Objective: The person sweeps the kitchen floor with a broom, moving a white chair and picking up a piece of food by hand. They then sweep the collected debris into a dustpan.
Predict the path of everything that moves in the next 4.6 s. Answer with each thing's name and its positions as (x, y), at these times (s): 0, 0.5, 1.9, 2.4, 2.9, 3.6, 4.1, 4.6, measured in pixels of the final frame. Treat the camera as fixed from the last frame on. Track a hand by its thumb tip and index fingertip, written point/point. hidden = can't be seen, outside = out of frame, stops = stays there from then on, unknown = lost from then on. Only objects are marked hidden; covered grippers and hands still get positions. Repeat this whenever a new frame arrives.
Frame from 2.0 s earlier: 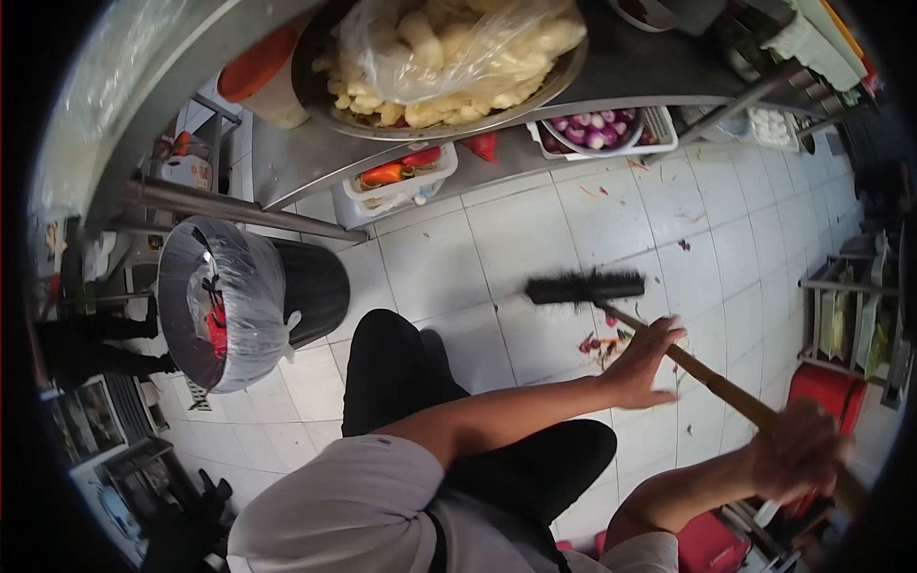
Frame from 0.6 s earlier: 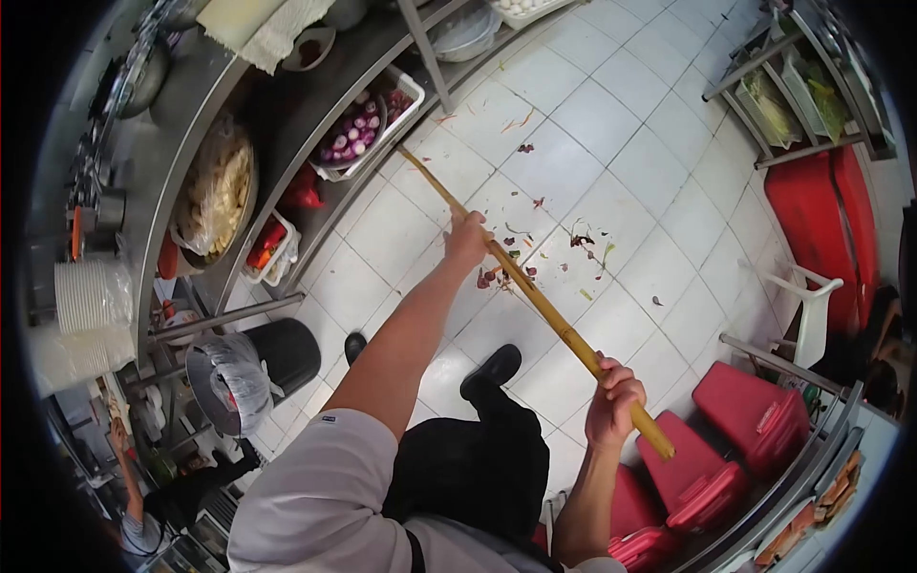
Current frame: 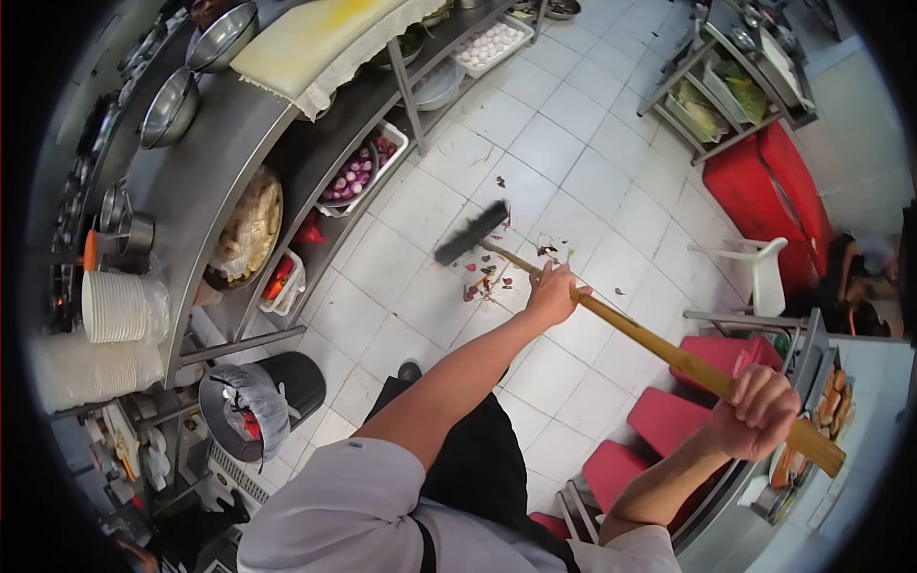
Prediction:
wooden-handled broom with black bristles: (580, 298) (403, 377) (443, 407) (359, 501) (382, 489) (416, 460) (541, 207) (613, 107)
pile of vegetable scraps: (502, 275) (502, 275) (381, 358) (540, 238) stops
left hand: (582, 290)/(564, 290) (416, 345)/(403, 350) (513, 343)/(493, 351) (459, 425)/(438, 431) (476, 432)/(458, 428) (493, 407)/(467, 406) (535, 233)/(527, 231) (610, 154)/(600, 149)
right hand: (793, 414)/(762, 427) (513, 411)/(510, 436) (342, 572)/outside unknown

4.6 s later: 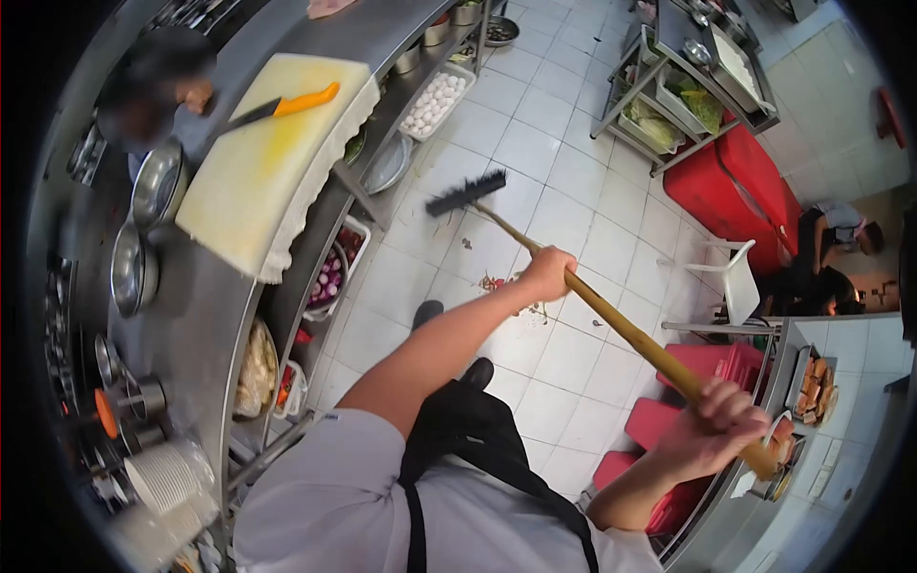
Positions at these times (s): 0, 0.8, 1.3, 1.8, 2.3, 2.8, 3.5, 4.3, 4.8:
wooden-handled broom with black bristles: (576, 284) (491, 174) (538, 213) (575, 297) (595, 318) (563, 246) (633, 302) (635, 426) (647, 428)
left hand: (574, 279)/(564, 277) (497, 187)/(483, 184) (545, 235)/(528, 243) (568, 295)/(554, 301) (574, 305)/(563, 308) (555, 239)/(546, 233) (625, 317)/(619, 303) (622, 420)/(613, 408) (613, 430)/(612, 413)
right hand: (761, 430)/(734, 424) (577, 201)/(562, 211) (717, 169)/(700, 217) (789, 422)/(765, 441) (758, 363)/(740, 391) (657, 337)/(639, 349) (639, 386)/(635, 404) (632, 504)/(616, 522) (705, 487)/(682, 491)

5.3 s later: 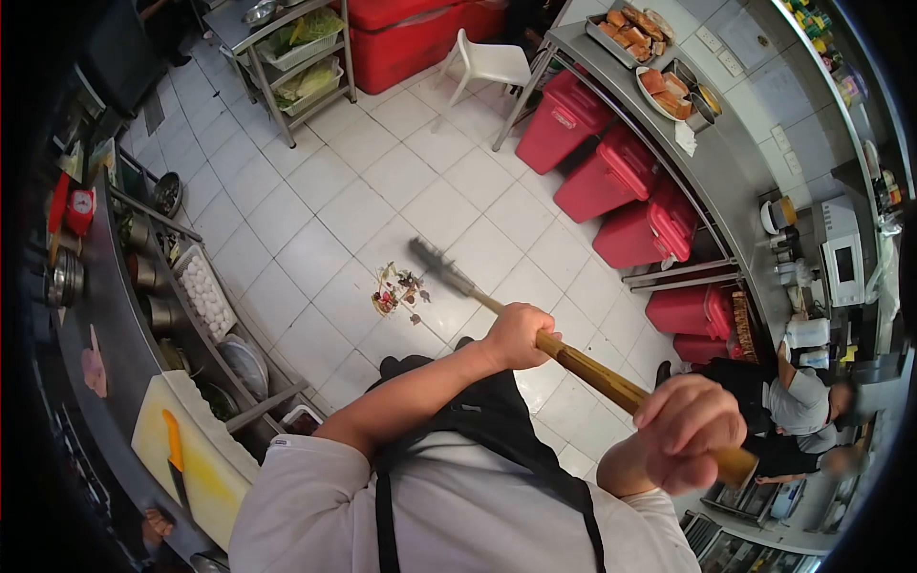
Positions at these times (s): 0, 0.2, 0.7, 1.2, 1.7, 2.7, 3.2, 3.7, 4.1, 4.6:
wooden-handled broom with black bristles: (549, 344) (544, 310) (609, 380) (630, 326) (603, 303) (385, 97) (203, 34) (160, 20) (159, 5) (145, 24)
left hand: (557, 334)/(534, 337) (553, 309)/(535, 308) (602, 372)/(587, 371) (617, 342)/(602, 330) (556, 344)/(549, 307) (257, 211)/(253, 209) (211, 285)/(211, 301) (153, 146)/(153, 153) (150, 174)/(151, 181) (139, 152)/(141, 156)
right hand: (705, 480)/(683, 445) (611, 412)/(619, 393) (662, 487)/(666, 466) (628, 346)/(650, 341) (668, 357)/(682, 341) (379, 74)/(382, 89) (200, 26)/(206, 32) outside outside (147, 15)/(149, 16)

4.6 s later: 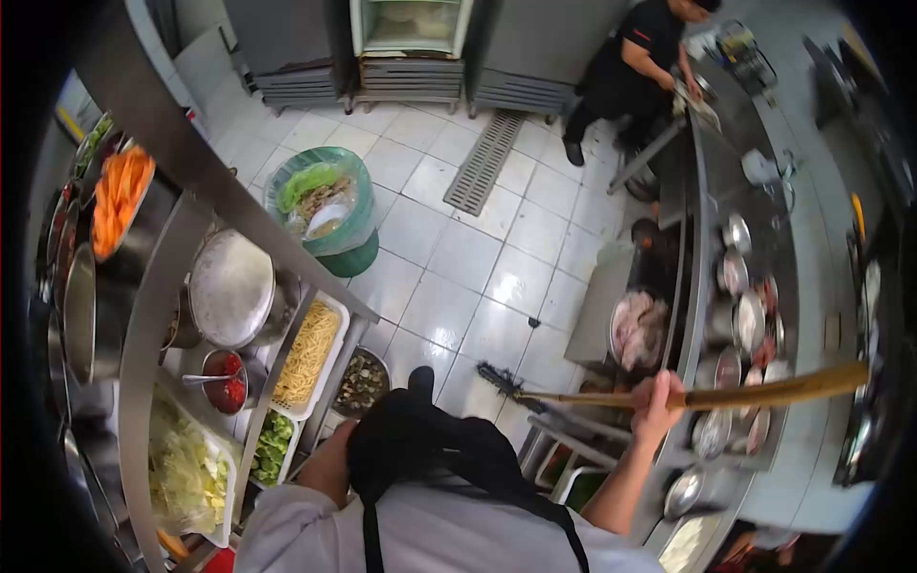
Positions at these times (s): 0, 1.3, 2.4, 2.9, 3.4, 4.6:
wooden-handled broom with black bristles: (628, 401) outside (316, 16) (336, 32) (333, 43) (236, 48)
left hand: (363, 424)/(361, 429) (364, 134)/(362, 145) (306, 152)/(310, 163) (211, 100)/(210, 108) (194, 126)/(193, 135) (205, 47)/(206, 52)
right hand: (665, 372)/(659, 391) outside (310, 16)/(314, 16) (328, 35)/(331, 38) (339, 25)/(341, 42) (235, 24)/(233, 34)

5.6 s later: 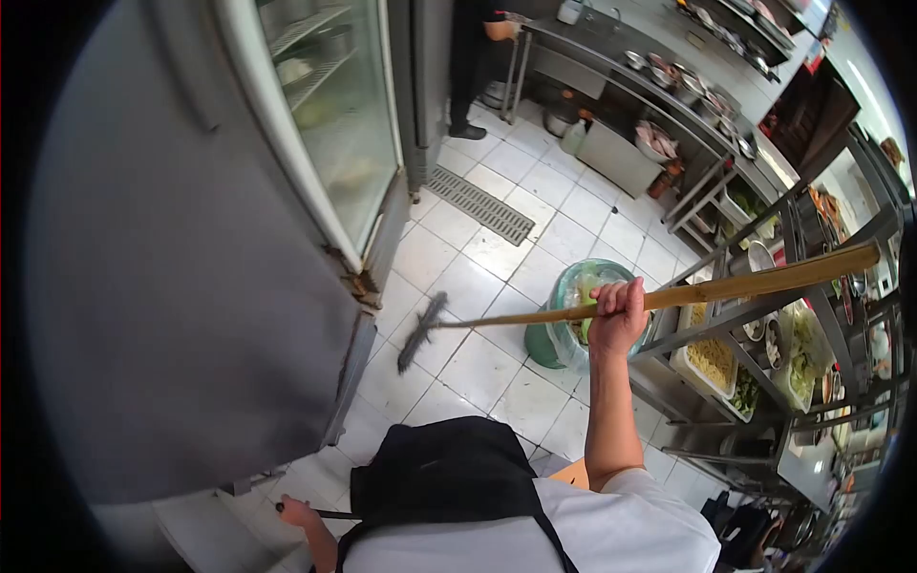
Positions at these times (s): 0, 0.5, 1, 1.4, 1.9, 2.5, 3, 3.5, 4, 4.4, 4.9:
wooden-handled broom with black bristles: (587, 311) (647, 191) (643, 213) (646, 190) (609, 181) (570, 135) (583, 123) (576, 142) (617, 151) (673, 199) (717, 225)
black long-handled dustpan: (351, 510) (381, 387) (419, 290) (460, 211) (513, 160) (524, 163) (531, 166) (530, 172) (537, 173) (607, 196) (689, 223)
left hand: (280, 493)/(285, 498) (344, 366)/(341, 368) (423, 240)/(416, 238) (465, 146)/(461, 141) (523, 110)/(519, 109) (526, 105)/(523, 111) (539, 119)/(536, 120) (538, 125)/(532, 129) (551, 120)/(546, 123) (616, 130)/(612, 131) (703, 159)/(700, 160)
right hand: (641, 277)/(622, 307) (691, 183)/(675, 193) (652, 217)/(647, 218) (650, 198)/(647, 196) (601, 187)/(608, 194) (592, 151)/(592, 151) (589, 131)/(588, 133) (601, 148)/(594, 155) (608, 153)/(611, 161) (652, 190)/(657, 202) (702, 212)/(702, 220)

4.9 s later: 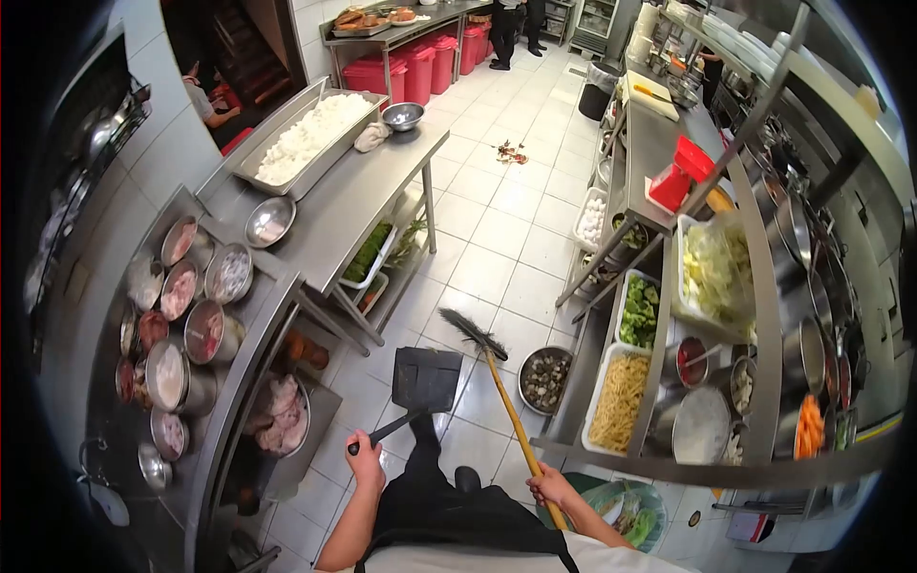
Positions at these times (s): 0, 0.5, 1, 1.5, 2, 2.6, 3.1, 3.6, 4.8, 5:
wooden-handled broom with black bristles: (517, 425) (519, 298) (548, 203) (548, 159) (555, 140) (555, 110) (545, 124) (543, 120) (541, 126) (552, 117)
black long-handled dustpan: (424, 382) (449, 251) (493, 167) (497, 116) (495, 90) (514, 99) (513, 100) (508, 98) stops
pile of vegetable scraps: (510, 152) (510, 152) (510, 152) (510, 152) (510, 152) (510, 152) (504, 163) (495, 174) stops
left hand: (358, 429)/(364, 437) (423, 261)/(423, 270) (478, 169)/(476, 177) (490, 115)/(489, 122) (486, 93)/(486, 97) (504, 96)/(503, 100) (514, 98)/(510, 103) (498, 99)/(497, 102) stops
right hand: (526, 482)/(526, 469) (520, 363)/(522, 353) (554, 235)/(556, 232) (558, 178)/(560, 178) (557, 149)/(558, 151) (554, 108)/(553, 112) (555, 126)/(556, 130) (557, 123)/(558, 127) (559, 127)/(560, 132) (559, 119)/(561, 124)

